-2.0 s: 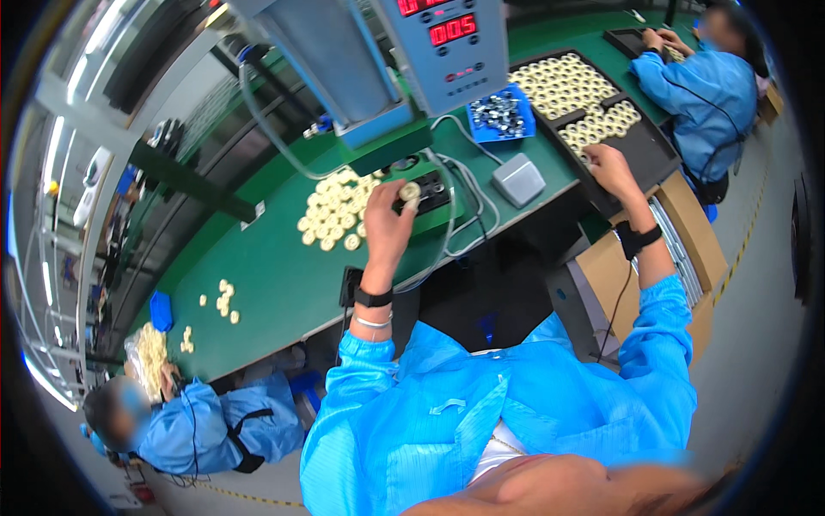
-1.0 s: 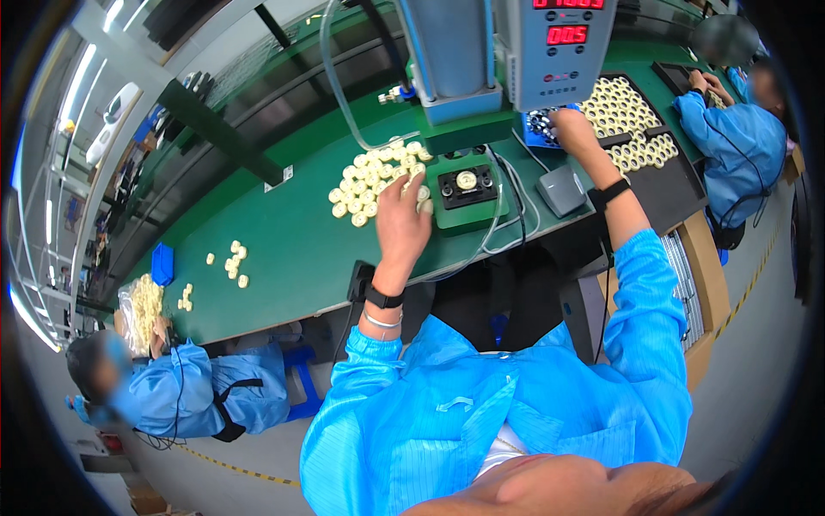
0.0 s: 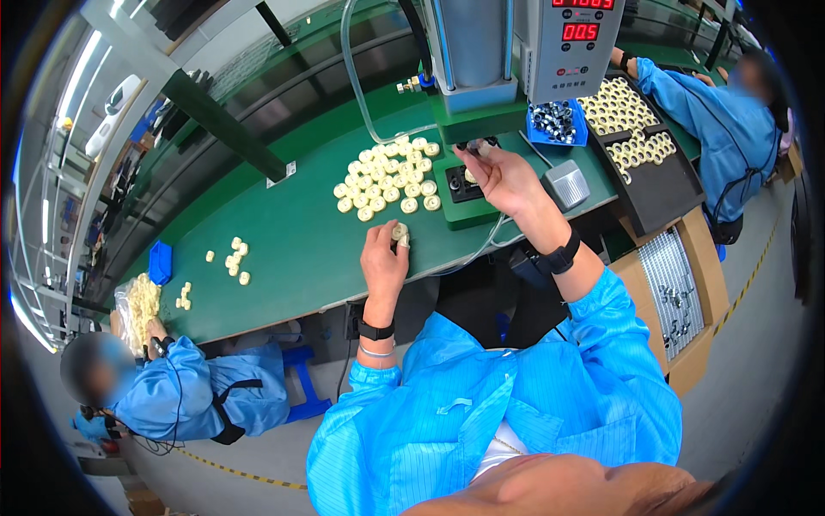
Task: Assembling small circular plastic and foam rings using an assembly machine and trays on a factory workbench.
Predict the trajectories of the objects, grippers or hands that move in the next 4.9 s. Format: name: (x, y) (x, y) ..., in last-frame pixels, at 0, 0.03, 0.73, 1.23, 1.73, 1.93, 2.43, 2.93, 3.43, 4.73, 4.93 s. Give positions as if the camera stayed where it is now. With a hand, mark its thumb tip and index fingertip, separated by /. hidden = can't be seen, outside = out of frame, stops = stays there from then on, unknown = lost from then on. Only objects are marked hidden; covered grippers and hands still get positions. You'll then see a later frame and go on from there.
cream plastic ring: (472, 175) (472, 175) (472, 175) (472, 175) (472, 175) (472, 175) (473, 157) (636, 177) stops
cream plastic ring: (400, 232) (400, 232) (401, 235) (403, 236) (404, 236) (404, 237) (401, 239) (403, 237) (440, 201) (474, 174) (474, 174)
left hand: (400, 238)/(394, 221) (400, 238)/(394, 221) (403, 244)/(397, 226) (403, 245)/(398, 227) (405, 246)/(399, 228) (404, 247)/(399, 228) (401, 249)/(395, 230) (401, 247)/(396, 229) (438, 214)/(434, 191) (396, 223)/(392, 201) (398, 224)/(391, 208)
right hand: (482, 145)/(471, 143) (484, 145)/(472, 143) (499, 140)/(481, 136) (549, 196)/(555, 171) (548, 192)/(556, 166) (539, 184)/(552, 154) (478, 165)/(478, 145) (641, 181)/(639, 168) (633, 181)/(631, 167) (534, 123)/(533, 121) (548, 121)/(545, 117)

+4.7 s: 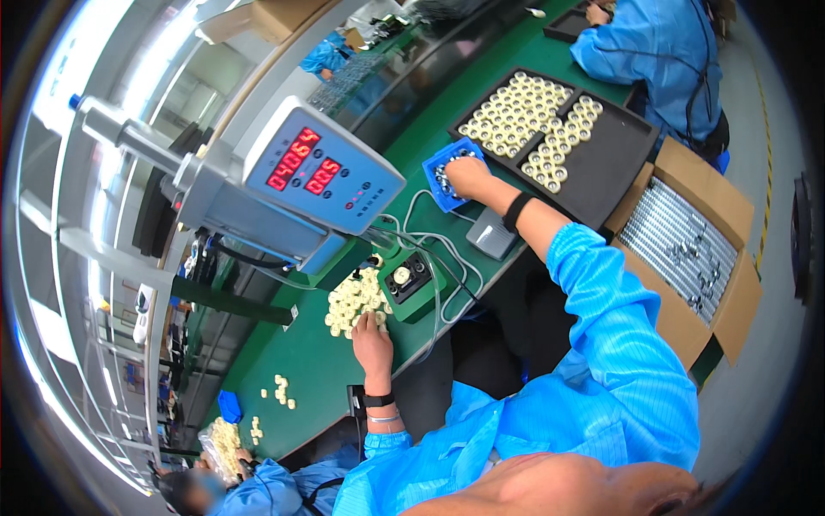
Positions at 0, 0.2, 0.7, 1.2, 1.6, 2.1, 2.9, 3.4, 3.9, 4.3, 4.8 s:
cream plastic ring: (401, 275) (401, 275) (401, 275) (401, 275) (401, 275) (401, 275) (401, 275) (401, 275) (401, 275) (401, 275) (387, 258)
cream plastic ring: (379, 319) (378, 323) (374, 344) (366, 351) (368, 352) (368, 351) (372, 348) stops
small metal insert: hidden (453, 169) (441, 216) (420, 228) (407, 242) (394, 253) (385, 257) hidden hidden hidden hidden
left hand: (382, 328)/(371, 313) (384, 328)/(373, 318) (390, 342)/(375, 332) (384, 350)/(369, 338) stops
right hand: (457, 183)/(456, 181) (462, 178)/(459, 174) (443, 217)/(434, 208) (425, 228)/(416, 216) (414, 245)/(408, 234) (401, 253)/(395, 246) (397, 262)/(388, 241) (449, 244)/(440, 220) (487, 239)/(487, 224) (481, 252)/(476, 228) (403, 276)/(396, 252)

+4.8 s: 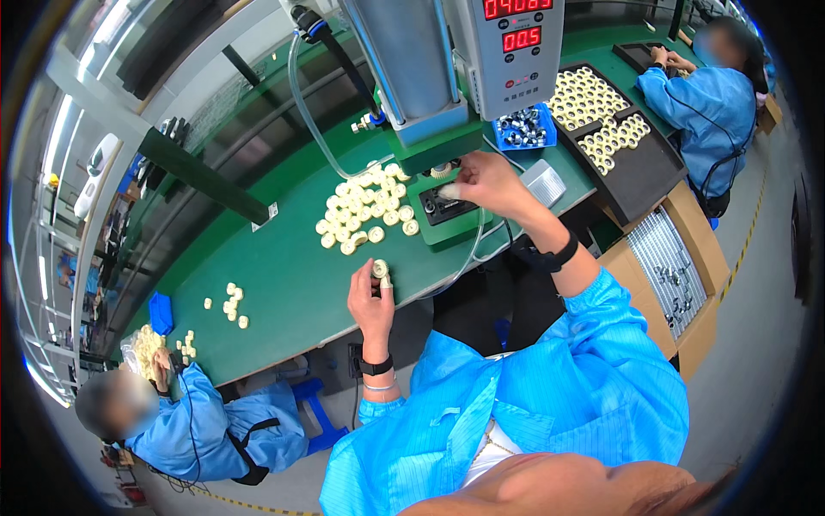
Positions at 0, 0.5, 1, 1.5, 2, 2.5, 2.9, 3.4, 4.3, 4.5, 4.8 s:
cream plastic ring: (441, 169) (597, 145) (614, 159) stops
cream plastic ring: (380, 268) (379, 268) (387, 262) (439, 197) (442, 196) stops
cream plastic ring: hidden hidden hidden hidden hidden (364, 232) (380, 240) (384, 246) (392, 264) stops
small metal insert: hidden hidden hidden hidden hidden hidden (513, 127) (456, 169) (431, 172) hidden hidden
left hand: (383, 279)/(371, 260) (380, 281)/(369, 260) (388, 271)/(375, 253) (440, 204)/(428, 190) (441, 208)/(436, 185) (376, 248)/(369, 225) (380, 251)/(374, 235) (387, 255)/(377, 238) (395, 275)/(386, 254) stops
right hand: (449, 194)/(446, 167) (596, 152)/(594, 136) (620, 161)/(616, 152) (621, 167)/(621, 151) (534, 137)/(530, 120) (523, 129)/(520, 123) (521, 124)/(511, 119) (469, 168)/(457, 168) (467, 159)/(441, 167) (474, 157)/(438, 169) (482, 170)/(449, 186)

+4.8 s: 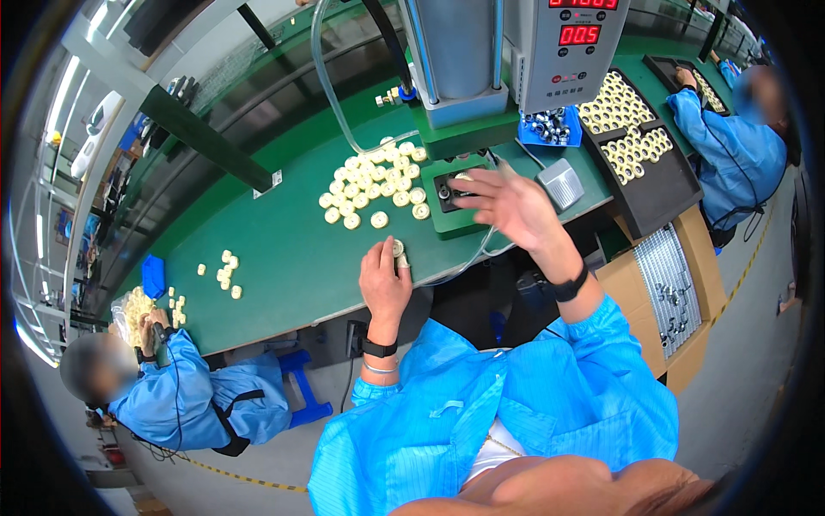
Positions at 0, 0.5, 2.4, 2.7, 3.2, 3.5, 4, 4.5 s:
cream plastic ring: (462, 179) (462, 179) (644, 166) stops
cream plastic ring: (397, 248) (397, 248) (398, 248) (463, 241) (476, 225) (467, 175) (463, 182) (466, 182)
left hand: (398, 261)/(391, 238) (400, 259)/(392, 236) (398, 255)/(389, 235) (456, 250)/(448, 223) (470, 237)/(464, 207) (400, 225)/(385, 198) (392, 231)/(383, 209) (459, 195)/(452, 171)
right hand: (505, 163)/(468, 174) (546, 195)/(549, 170) (650, 176)/(648, 159) (563, 212)/(555, 191) (481, 221)/(470, 208) (476, 170)/(469, 162) (475, 180)/(470, 175) (541, 123)/(537, 115)

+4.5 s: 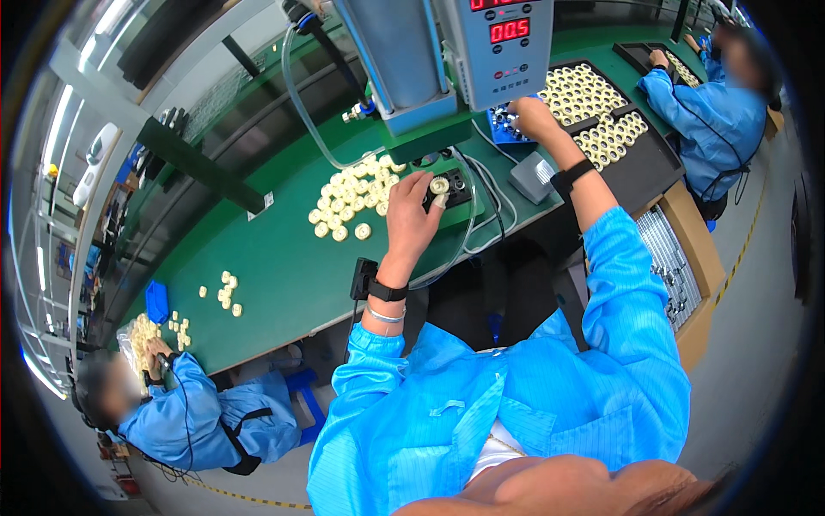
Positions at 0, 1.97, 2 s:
cream plastic ring: (363, 231) (377, 249) (376, 252)
left hand: (436, 199)/(428, 177) (377, 252)/(372, 233) (376, 253)/(371, 234)
right hand: (513, 123)/(508, 116) (489, 172)/(476, 139) (507, 167)/(495, 138)

